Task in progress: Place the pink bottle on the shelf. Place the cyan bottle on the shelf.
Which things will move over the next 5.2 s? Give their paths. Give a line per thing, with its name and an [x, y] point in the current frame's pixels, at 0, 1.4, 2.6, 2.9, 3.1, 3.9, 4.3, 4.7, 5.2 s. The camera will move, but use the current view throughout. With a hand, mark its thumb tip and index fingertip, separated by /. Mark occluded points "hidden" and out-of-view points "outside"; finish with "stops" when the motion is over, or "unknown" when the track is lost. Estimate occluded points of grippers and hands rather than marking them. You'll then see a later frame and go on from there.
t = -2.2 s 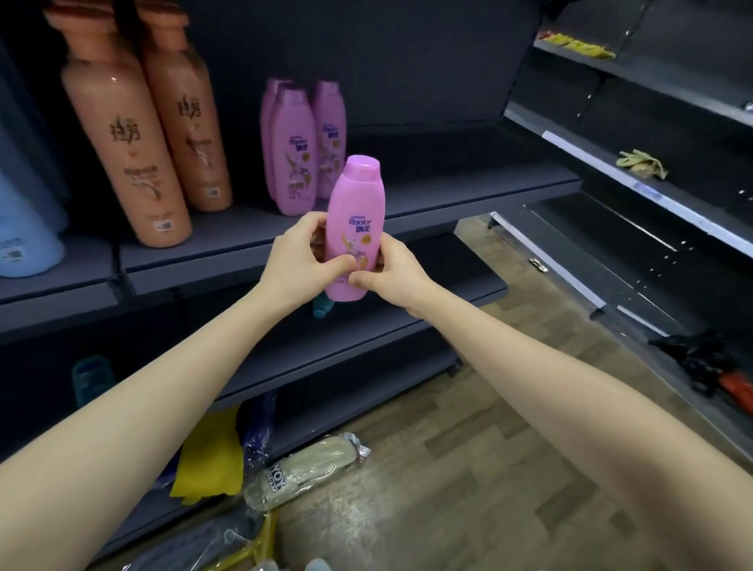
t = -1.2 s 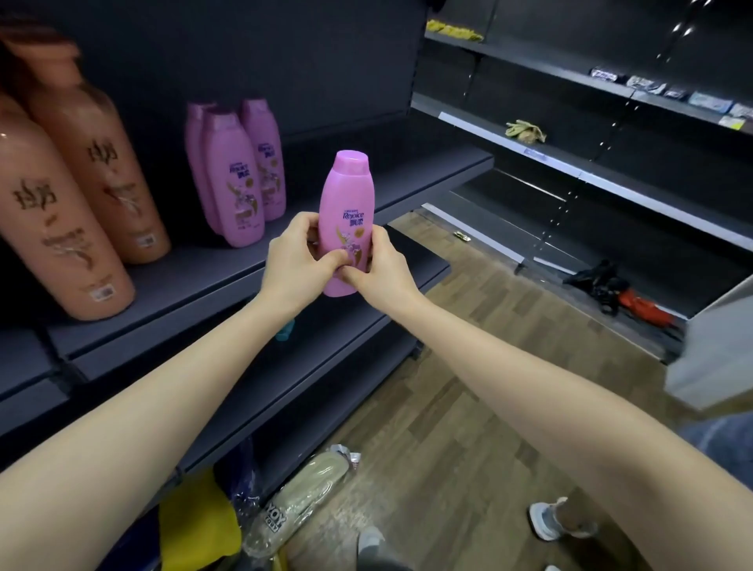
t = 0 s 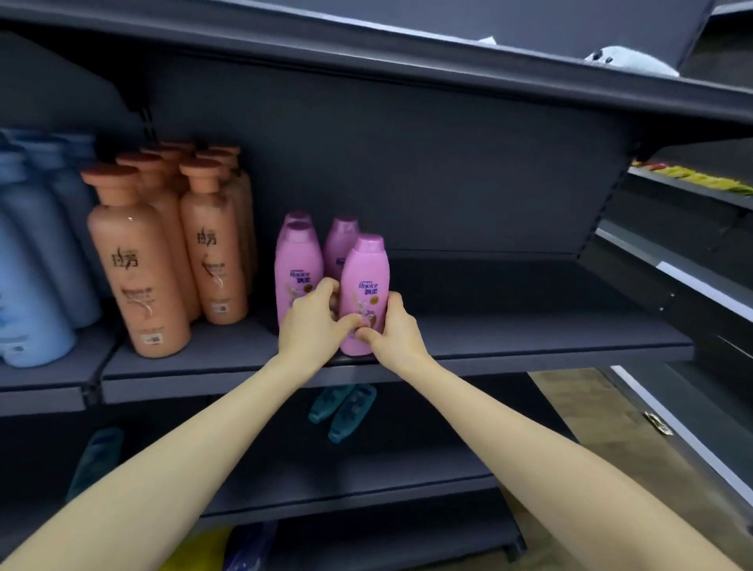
pink shampoo bottle: [364, 294] [347, 284] stops
left hand: [363, 314]/[342, 297] [313, 325]/[259, 256] [330, 318]/[270, 255] [327, 319]/[271, 255] [326, 320]/[271, 255] [279, 351]/[265, 313] [225, 418]/[221, 375] [179, 496]/[182, 447] [186, 541]/[192, 492]
right hand: [356, 329]/[373, 305] [344, 321]/[360, 278] [341, 319]/[358, 288] [340, 318]/[355, 288] [340, 319]/[356, 287] [329, 355]/[346, 320] [267, 424]/[300, 374] [229, 505]/[265, 447] [240, 549]/[273, 493]

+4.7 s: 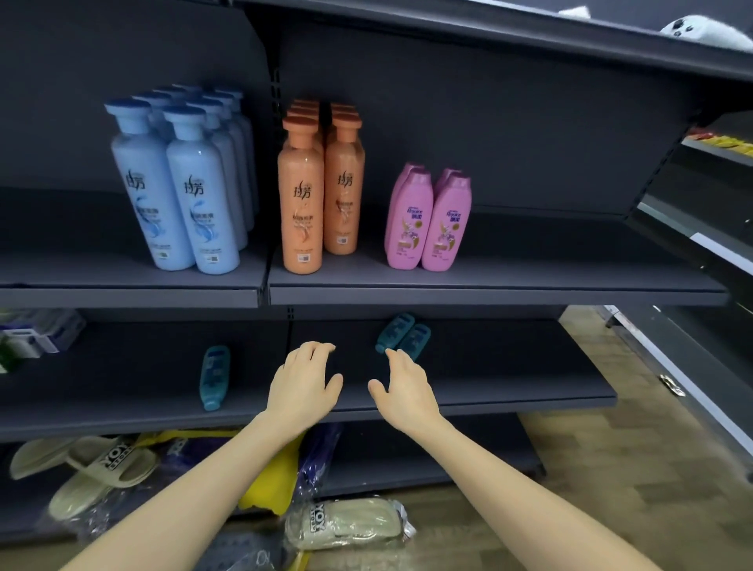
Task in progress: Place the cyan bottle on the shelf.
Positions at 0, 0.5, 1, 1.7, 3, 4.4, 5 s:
left hand: [340, 368]/[332, 338] [337, 403]/[331, 374] [324, 407]/[317, 383] [283, 401]/[266, 387] [209, 403]/[202, 394] [189, 395]/[199, 376] [174, 427]/[189, 379]
right hand: [372, 378]/[388, 344] [375, 410]/[389, 380] [362, 407]/[370, 379] [309, 393]/[308, 368] [223, 397]/[232, 390] [209, 382]/[212, 388] [205, 370]/[205, 381]

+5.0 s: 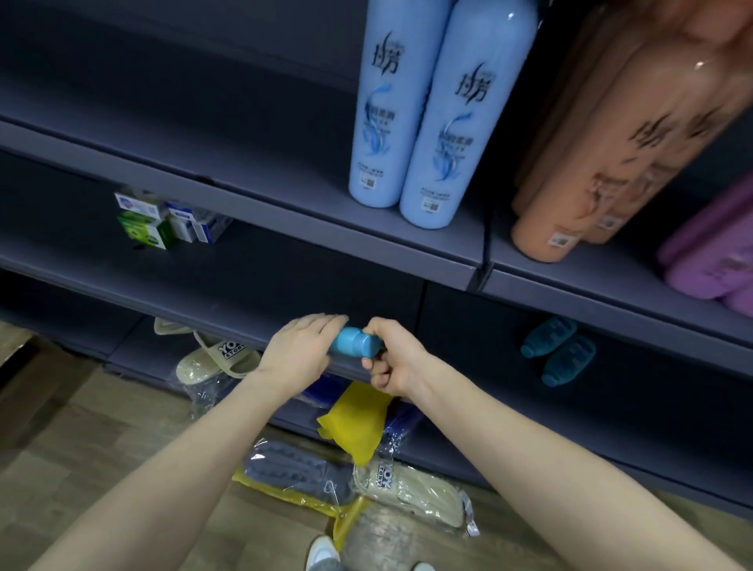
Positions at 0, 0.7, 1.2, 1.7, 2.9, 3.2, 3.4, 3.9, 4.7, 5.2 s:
cyan shampoo bottle: [349, 341] [435, 344] [607, 327] outside outside outside outside outside outside outside
left hand: [312, 382]/[336, 332] [427, 357]/[435, 325] [616, 337]/[625, 301] outside outside outside outside outside outside outside
right hand: [362, 334]/[358, 346] [487, 339]/[466, 355] [593, 375]/[583, 362] outside outside outside outside outside outside outside

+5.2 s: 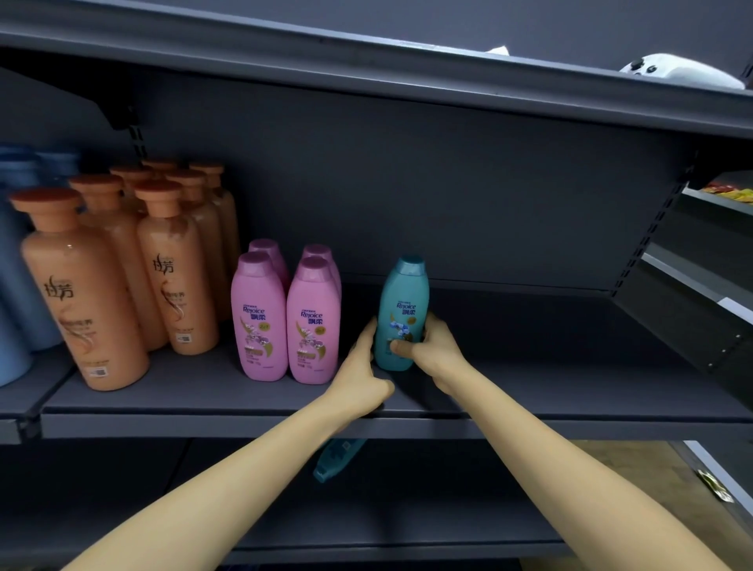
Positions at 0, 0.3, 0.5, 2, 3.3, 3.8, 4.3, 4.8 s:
cyan shampoo bottle: [401, 314] [402, 313] [404, 312] [440, 292] stops
cyan shampoo bottle: [338, 458] [338, 458] [338, 458] [338, 458] [338, 458] [343, 445] [346, 455] [327, 496]
left hand: [384, 388]/[379, 315] [384, 384]/[382, 314] [381, 385]/[380, 322] outside/[255, 550] [321, 489]/[322, 466] [328, 460]/[328, 451] [339, 468]/[340, 461] [321, 488]/[323, 481]
right hand: [388, 347]/[395, 318] [388, 348]/[397, 318] [391, 348]/[403, 322] outside [330, 498]/[338, 477] [338, 464]/[349, 453] [341, 475]/[351, 466] [341, 513]/[339, 491]

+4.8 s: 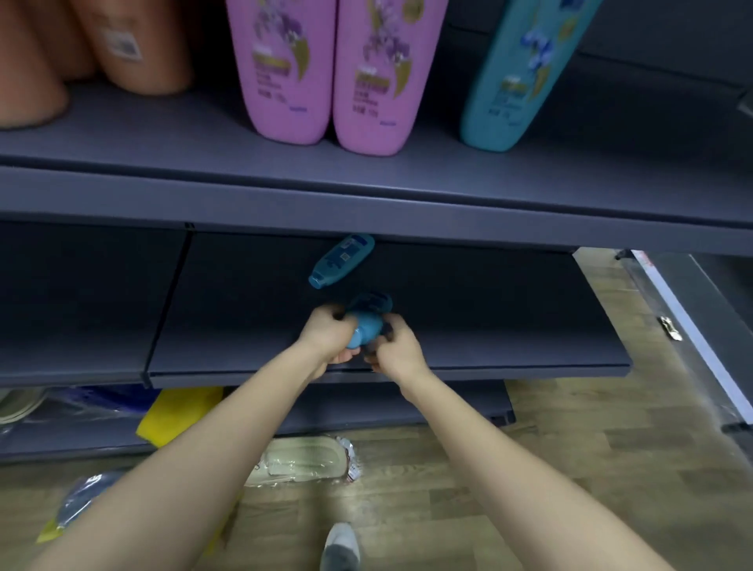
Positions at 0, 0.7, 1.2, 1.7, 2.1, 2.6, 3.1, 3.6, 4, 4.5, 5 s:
cyan shampoo bottle: [527, 68] [527, 68] [527, 68] [527, 68] [527, 68] [527, 68] [527, 68] [449, 90] [450, 88] [465, 76] [493, 56]
cyan shampoo bottle: [366, 321] [352, 396] [363, 375] [429, 269] [530, 196] [672, 79] [732, 50] [659, 43] [612, 43] [590, 54] [587, 55]
left hand: [354, 314]/[354, 308] [346, 353]/[357, 369] [299, 335]/[355, 342] [395, 348]/[417, 245] [469, 290]/[478, 182] [609, 169]/[602, 75] [591, 138]/[546, 74] [517, 128]/[465, 61] [504, 127]/[470, 41] [501, 121]/[470, 47] [504, 123]/[471, 64]
right hand: [377, 339]/[371, 319] [364, 399]/[371, 345] [349, 373]/[390, 326] [396, 269]/[483, 161] [506, 197]/[599, 91] [613, 129]/[668, 47] [695, 80]/[725, 31] [635, 62]/[659, 23] [583, 83]/[616, 25] [561, 116]/[584, 55] [565, 120]/[570, 78]

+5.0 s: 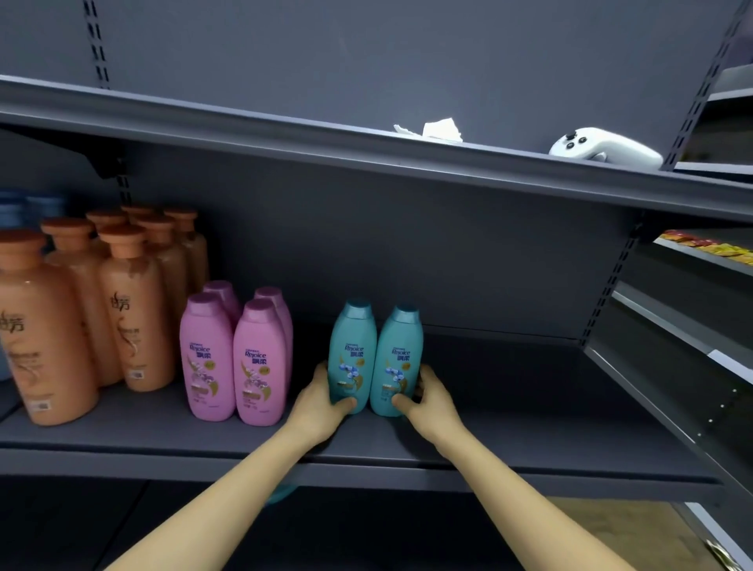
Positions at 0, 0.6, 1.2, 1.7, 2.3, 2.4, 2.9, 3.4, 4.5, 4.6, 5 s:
pink shampoo bottle: [259, 363] [259, 363] [259, 363] [259, 363] [287, 358] [290, 358] [302, 355] [323, 346] stops
pink shampoo bottle: [207, 358] [207, 358] [207, 358] [207, 358] [247, 350] [251, 350] [265, 348] [283, 336] stops
left hand: [351, 399]/[337, 362] [284, 435]/[287, 410] [171, 510]/[183, 490] [193, 426]/[177, 363] [227, 404]/[210, 339] [227, 403]/[210, 339] [210, 406]/[196, 353] [164, 479]/[183, 438] outside/[188, 557] outside/[192, 556] outside/[218, 540]
right hand: [392, 395]/[399, 367] [316, 423]/[325, 402] [193, 510]/[195, 481] [245, 413]/[304, 363] [251, 406]/[287, 359] [251, 406]/[288, 359] [250, 411]/[290, 366] [185, 500]/[214, 439] outside/[246, 565] outside/[256, 560] outside/[275, 531]

